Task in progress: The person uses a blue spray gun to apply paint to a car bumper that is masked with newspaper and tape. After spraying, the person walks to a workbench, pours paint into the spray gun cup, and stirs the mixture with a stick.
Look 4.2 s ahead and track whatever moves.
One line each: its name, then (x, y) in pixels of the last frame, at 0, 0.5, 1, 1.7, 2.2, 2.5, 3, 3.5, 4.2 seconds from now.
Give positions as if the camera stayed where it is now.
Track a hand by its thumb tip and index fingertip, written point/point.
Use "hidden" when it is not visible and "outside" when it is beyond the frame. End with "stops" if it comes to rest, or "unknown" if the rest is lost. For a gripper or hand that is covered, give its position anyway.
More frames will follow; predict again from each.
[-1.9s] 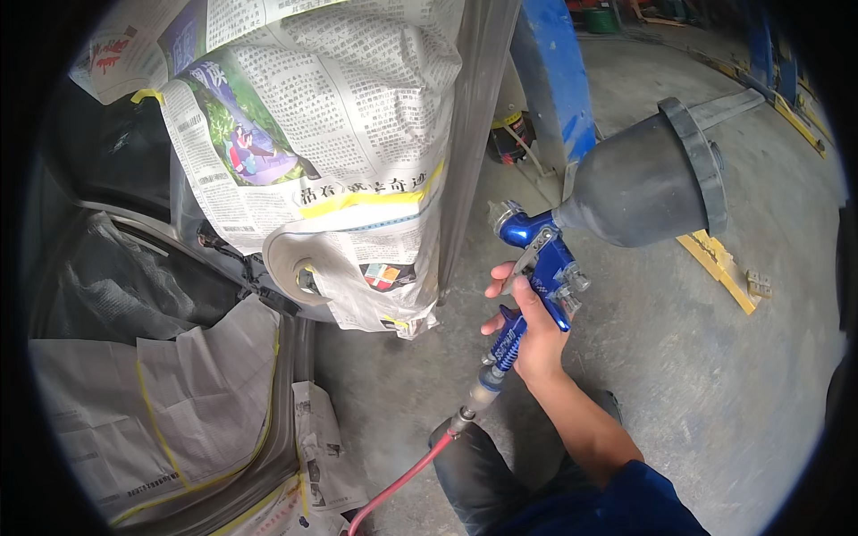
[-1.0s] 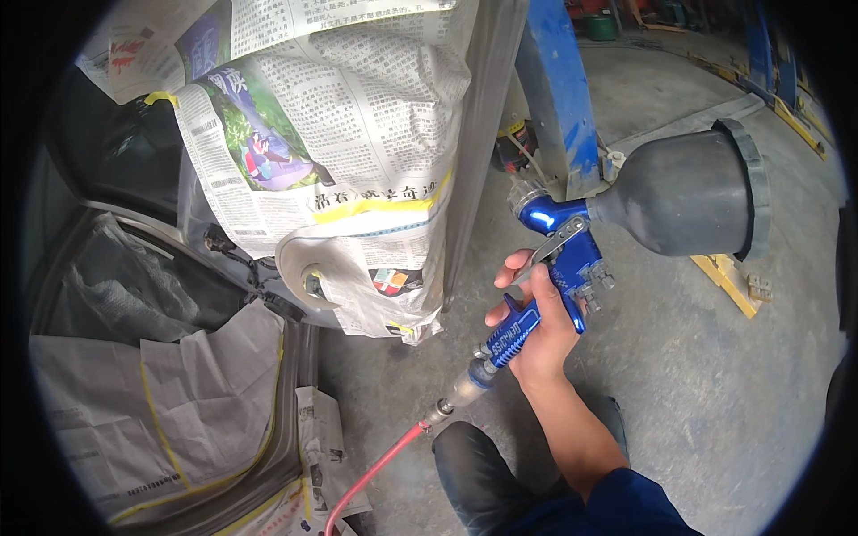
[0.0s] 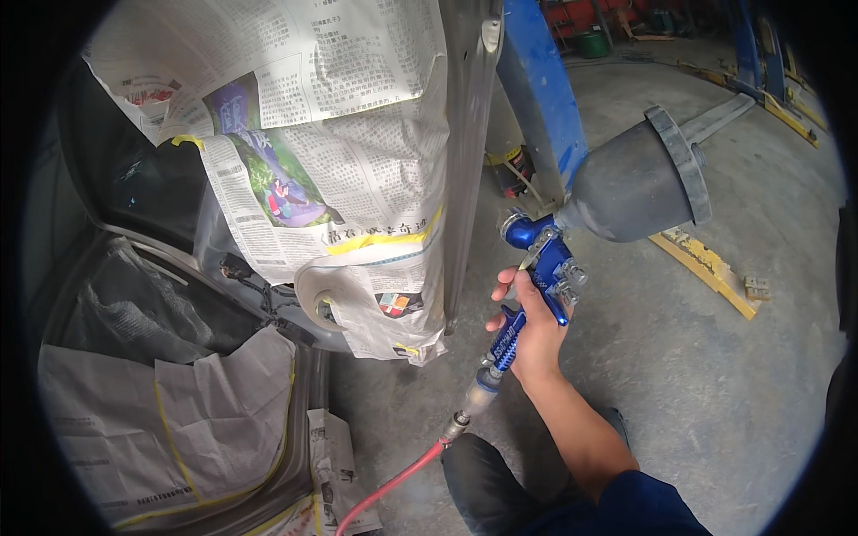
blue spray gun with grey cup: (552, 257) (595, 188) (605, 197) (540, 283) (639, 163) (609, 200) (589, 202) (516, 341) (513, 342)
red air hose: (386, 486) (376, 474) (376, 474) (395, 502) (389, 484) (385, 483) (369, 470) (410, 515) (468, 502)
left hand: outside (341, 534)/(340, 535) (337, 533)/(338, 533) outside (336, 533)/(336, 531) (335, 535)/(331, 532) (336, 534)/(333, 530) outside outside
right hand: (521, 273)/(507, 273) (558, 212)/(535, 197) (567, 227)/(547, 202) (517, 300)/(509, 300) (606, 185)/(575, 169) (579, 219)/(556, 204) (553, 220)/(540, 220) (496, 347)/(490, 349) (500, 351)/(495, 352)

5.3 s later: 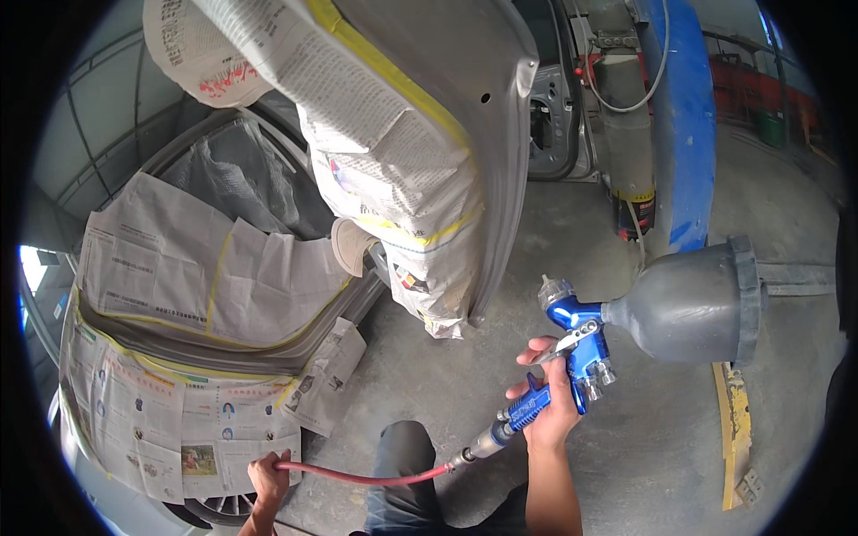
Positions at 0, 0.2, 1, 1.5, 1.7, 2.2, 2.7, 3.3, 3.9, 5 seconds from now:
blue spray gun with grey cup: (587, 346) (581, 327) (516, 354) (503, 414) (400, 435) (289, 405) (208, 341) (190, 318) (154, 310) (140, 306)
red air hose: (362, 480) (365, 470) (360, 496) outside outside outside outside outside outside outside
left hand: (287, 455)/(277, 471) (289, 463)/(279, 479) (294, 495)/(281, 510) (301, 515)/(288, 528) outside (284, 532)/outside outside unknown
right hand: (562, 359)/(547, 339) (557, 341)/(544, 323) (498, 359)/(496, 357) (483, 427)/(485, 413) (394, 451)/(388, 439) (285, 418)/(292, 422) (200, 348)/(206, 362) (182, 322)/(186, 335) (148, 313)/(151, 328) (135, 308)/(140, 321)

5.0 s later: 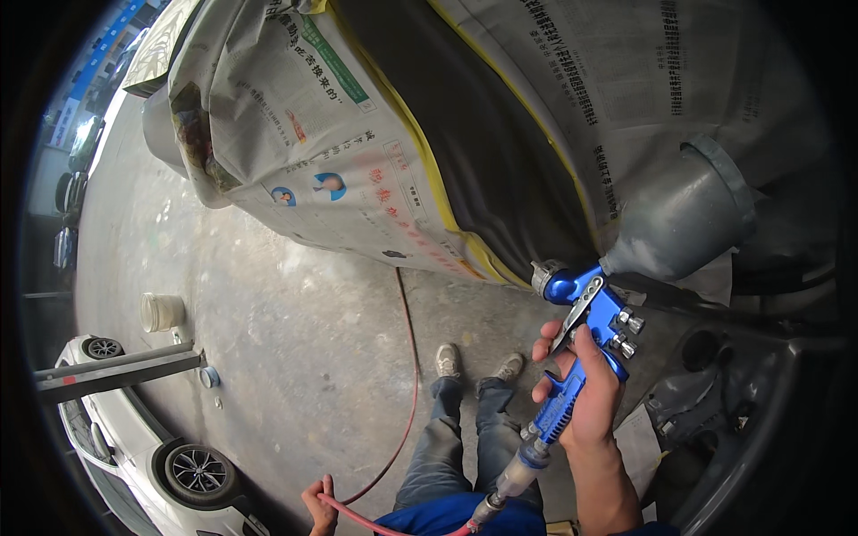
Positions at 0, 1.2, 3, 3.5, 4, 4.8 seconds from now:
blue spray gun with grey cup: (599, 307) (607, 290) (602, 350) (603, 338) (604, 328) (603, 327)
red air hose: (375, 527) (380, 529) (409, 505) (448, 484) (468, 464) (500, 446)
left hand: (326, 476)/(323, 499) (321, 472)/(321, 496) (360, 474)/(345, 493) (400, 467)/(384, 480) (418, 464)/(405, 472) (461, 453)/(449, 461)
right hand: (588, 323)/(562, 320) (593, 317)/(544, 315) (596, 362)/(577, 361) (596, 347)/(583, 348) (594, 333)/(587, 336) (594, 330)/(587, 331)

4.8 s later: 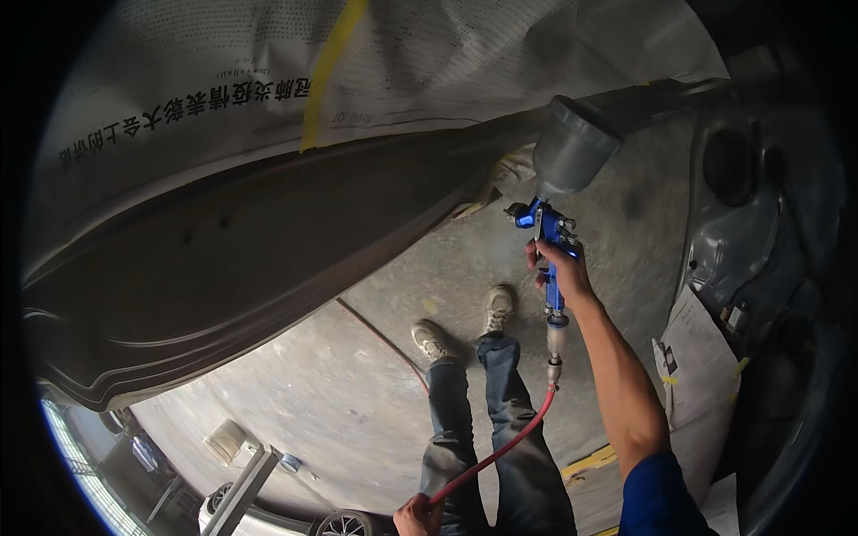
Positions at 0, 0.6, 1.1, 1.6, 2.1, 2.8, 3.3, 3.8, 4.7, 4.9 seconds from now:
blue spray gun with grey cup: (552, 224) (549, 229) (552, 222) (548, 268) (547, 251) (573, 343) (594, 297) (622, 268) (588, 317) (584, 311)
red air hose: (493, 457) (478, 455) (481, 455) (470, 491) (442, 469) (432, 487) (473, 416) (426, 308) (467, 399) (381, 340)
left hand: (439, 494)/(430, 506) (420, 489)/(409, 501) (420, 492)/(410, 504) (405, 508)/(393, 520) (383, 503)/(378, 516) (382, 469)/(370, 470) (428, 381)/(426, 371) (475, 333)/(473, 328) (447, 376)/(434, 372) (453, 361)/(442, 360)
right hand: (538, 241)/(531, 246) (538, 247)/(527, 247) (537, 241)/(528, 247) (535, 294)/(520, 285) (530, 269)/(520, 260) (560, 364)/(550, 345) (580, 313)/(566, 301) (613, 274)/(595, 270) (573, 331)/(555, 319) (570, 327)/(557, 311)

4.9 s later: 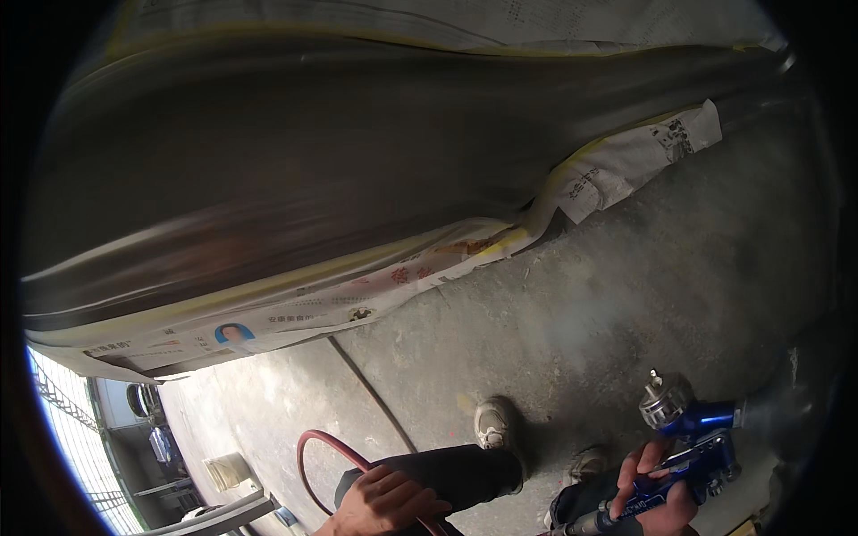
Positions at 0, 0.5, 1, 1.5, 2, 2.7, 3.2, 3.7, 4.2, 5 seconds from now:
blue spray gun with grey cup: (702, 450) (719, 373) (707, 429) (733, 415) (749, 378) (744, 393) (748, 389) (757, 375) (755, 394) (740, 400)
red air hose: (332, 442) (313, 472) (292, 489) outside outside outside outside outside outside outside
left hand: (447, 504)/(425, 501) (444, 506)/(416, 508) (402, 507)/(369, 520) (339, 511)/(340, 532) (329, 505)/(333, 526) (328, 506)/(334, 527) (331, 506)/(335, 527) (331, 506)/(334, 526) outside (761, 256)/(532, 224)
right hand: (671, 484)/(652, 448) (695, 407)/(673, 375) (667, 458)/(637, 433) (700, 452)/(666, 420) (709, 434)/(674, 378) (691, 445)/(653, 404) (691, 449)/(654, 410) (705, 434)/(677, 392) (698, 455)/(668, 414) (697, 451)/(675, 404)

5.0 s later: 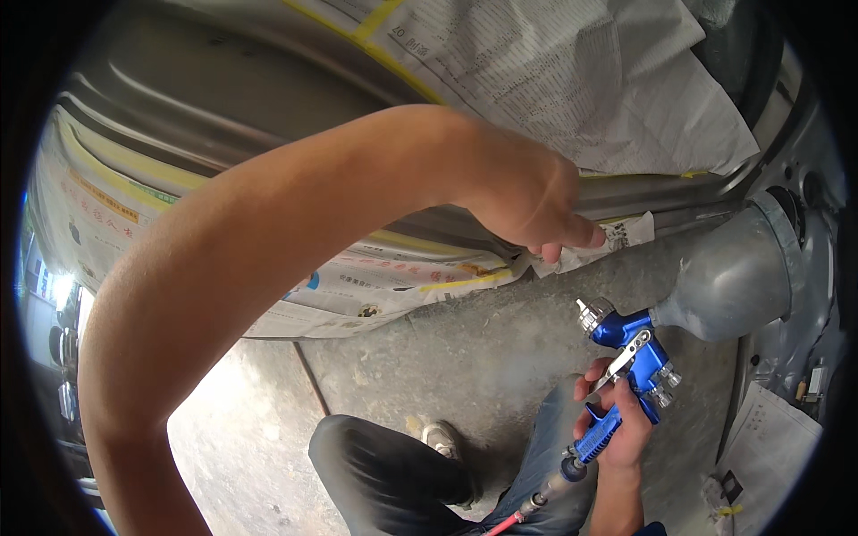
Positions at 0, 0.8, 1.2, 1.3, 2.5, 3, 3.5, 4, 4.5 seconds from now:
blue spray gun with grey cup: (643, 354) (645, 346) (638, 365) (639, 358) (593, 291) (605, 305) (603, 297) (618, 295) (605, 289)
red air hose: (503, 525) (512, 523) outside outside (429, 535) outside outside outside outside
left hand: (611, 239)/(547, 242) (368, 503)/(353, 485) outside outside outside outside outside outside outside
right hand: (623, 381)/(604, 363) (626, 369)/(600, 357) (620, 385)/(594, 376) (621, 381)/(595, 373) (573, 314)/(554, 307) (584, 332)/(566, 318) (581, 328)/(557, 323) (597, 328)/(567, 318) (580, 322)/(558, 320)

